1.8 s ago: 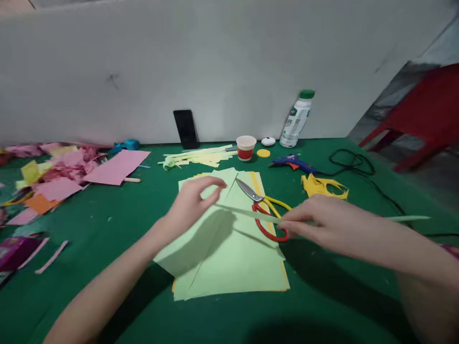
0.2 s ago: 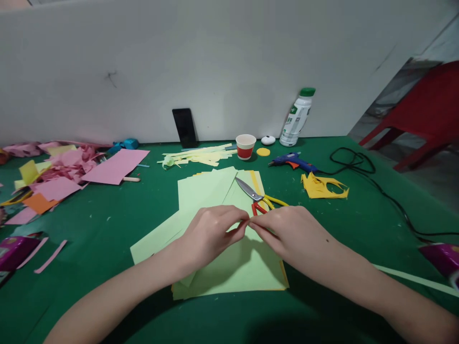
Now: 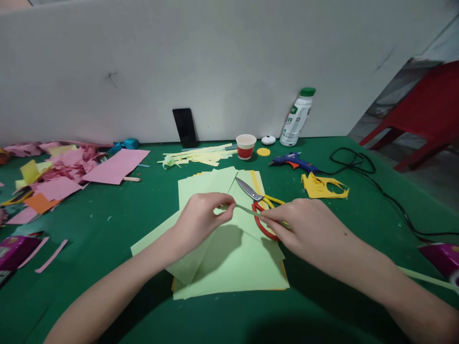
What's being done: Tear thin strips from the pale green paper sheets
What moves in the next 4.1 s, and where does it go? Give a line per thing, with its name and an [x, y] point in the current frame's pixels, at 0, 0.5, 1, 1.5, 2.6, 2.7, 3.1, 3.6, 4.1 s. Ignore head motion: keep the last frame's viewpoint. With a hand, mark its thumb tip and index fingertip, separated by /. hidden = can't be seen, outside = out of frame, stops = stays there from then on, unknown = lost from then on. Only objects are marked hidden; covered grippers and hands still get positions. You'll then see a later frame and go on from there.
folded pale green paper strip: [316, 239] [330, 251] [312, 235] [272, 217] [250, 232] [248, 231] [227, 215] [236, 228] [229, 211]
left hand: [230, 206]/[234, 209] [250, 228]/[255, 227] [223, 200]/[228, 203] [243, 220]/[244, 229] [246, 232]/[245, 236] [246, 231]/[246, 237] [218, 216]/[215, 217] [234, 222]/[229, 236] [227, 205]/[221, 222]
right hand: [267, 216]/[269, 235] [257, 225]/[263, 244] [271, 214]/[265, 226] [251, 213]/[241, 217] [253, 232]/[254, 240] [253, 232]/[256, 241] [274, 225]/[281, 231] [272, 230]/[279, 239] [280, 205]/[282, 206]

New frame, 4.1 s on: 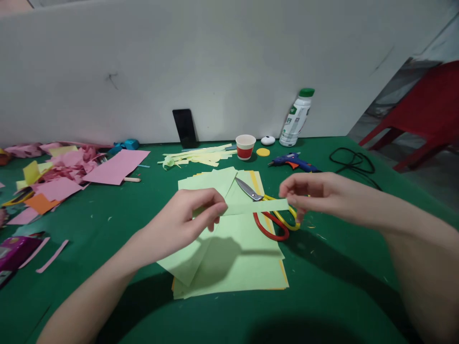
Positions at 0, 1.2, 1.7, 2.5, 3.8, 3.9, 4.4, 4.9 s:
folded pale green paper strip: [228, 210] [225, 233] [220, 251] [222, 258] [235, 255] [228, 262] [225, 256] hidden
left hand: [227, 205]/[220, 221] [248, 211]/[249, 233] [250, 223]/[246, 240] [254, 236]/[263, 255] [258, 230]/[267, 247] [257, 228]/[265, 246] [255, 225]/[265, 238] [204, 187]/[211, 215]
right hand: [279, 204]/[281, 205] [250, 212]/[241, 212] [258, 194]/[269, 210] [265, 184]/[276, 194] [244, 240]/[252, 234] [250, 208]/[260, 213] [271, 194]/[268, 199] unknown

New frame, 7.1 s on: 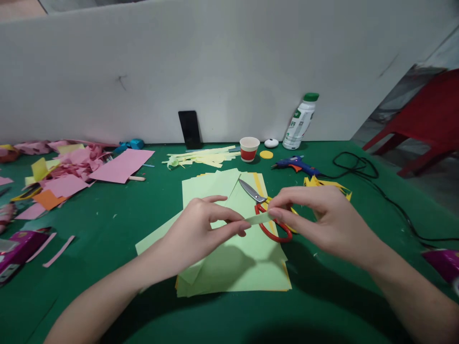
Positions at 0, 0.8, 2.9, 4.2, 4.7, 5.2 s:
folded pale green paper strip: [215, 234] [244, 205] [332, 239] [307, 227] [301, 226] [304, 229]
left hand: [249, 226]/[246, 239] [235, 205]/[232, 223] [256, 234]/[259, 231] [240, 218]/[240, 223] [254, 222]/[253, 227] [253, 220]/[255, 227]
right hand: [269, 209]/[271, 221] [309, 173]/[301, 174] [275, 230]/[284, 249] [281, 227]/[281, 233] [268, 222]/[267, 238] [270, 226]/[266, 239]

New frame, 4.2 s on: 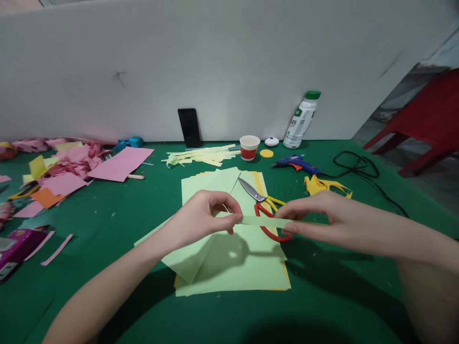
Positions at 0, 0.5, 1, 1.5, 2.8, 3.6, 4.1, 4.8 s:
folded pale green paper strip: [308, 227] [302, 226] [306, 229] [289, 232] [273, 232] [278, 234] [276, 249] [290, 268]
left hand: [240, 218]/[240, 222] [254, 221]/[253, 227] [253, 220]/[255, 227] [254, 228]/[262, 233] [249, 225]/[257, 236] [247, 232]/[247, 229] [251, 236]/[251, 247] [232, 227]/[233, 217]
right hand: [281, 227]/[281, 233] [268, 222]/[267, 238] [271, 225]/[266, 239] [267, 228]/[265, 243] [256, 225]/[263, 233] [265, 233]/[264, 237] [253, 238]/[261, 248] [260, 249]/[265, 258]

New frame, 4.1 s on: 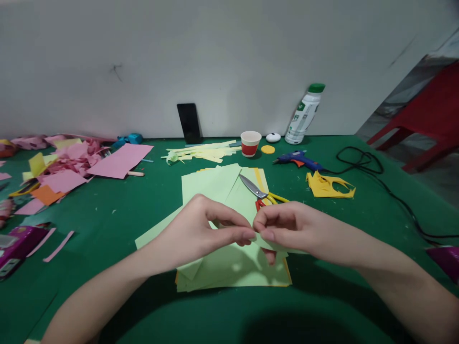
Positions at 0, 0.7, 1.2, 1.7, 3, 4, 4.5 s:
folded pale green paper strip: [280, 247] [294, 266] [276, 232] [276, 222] [282, 229] [253, 231] [243, 222]
left hand: [253, 233]/[253, 244] [233, 224]/[234, 213] [247, 228]/[240, 244] [249, 231]/[244, 248] [225, 226]/[224, 239] [247, 234]/[248, 226] [237, 219]/[233, 231]
right hand: [255, 236]/[263, 246] [263, 246]/[268, 256] [255, 228]/[256, 237] [267, 223]/[267, 232] [287, 226]/[290, 235] [271, 234]/[278, 243] [282, 223]/[291, 232]

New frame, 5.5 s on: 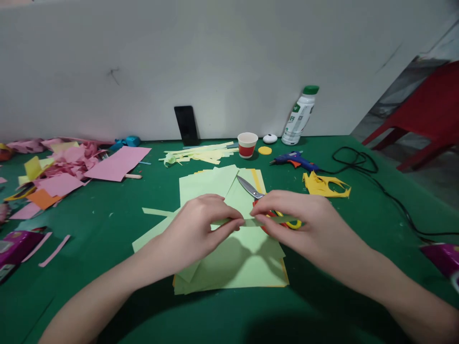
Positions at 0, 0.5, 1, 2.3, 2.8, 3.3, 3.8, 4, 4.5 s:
folded pale green paper strip: [240, 223] [239, 230] [228, 206] [243, 211] [246, 223] [250, 209] [292, 168] [256, 183] [212, 189]
left hand: [242, 222]/[243, 230] [243, 229]/[245, 236] [225, 205]/[225, 215] [226, 208]/[229, 213] [231, 222]/[238, 227] [220, 210]/[223, 214] [215, 195]/[217, 200] [250, 220]/[253, 222] [252, 256]/[250, 246]
right hand: [262, 215]/[254, 222] [261, 227]/[261, 238] [287, 199]/[295, 206] [264, 211]/[280, 231] [249, 225]/[257, 235] [269, 207]/[291, 224] [295, 170]/[295, 184] [253, 183]/[255, 191] [210, 191]/[217, 198]

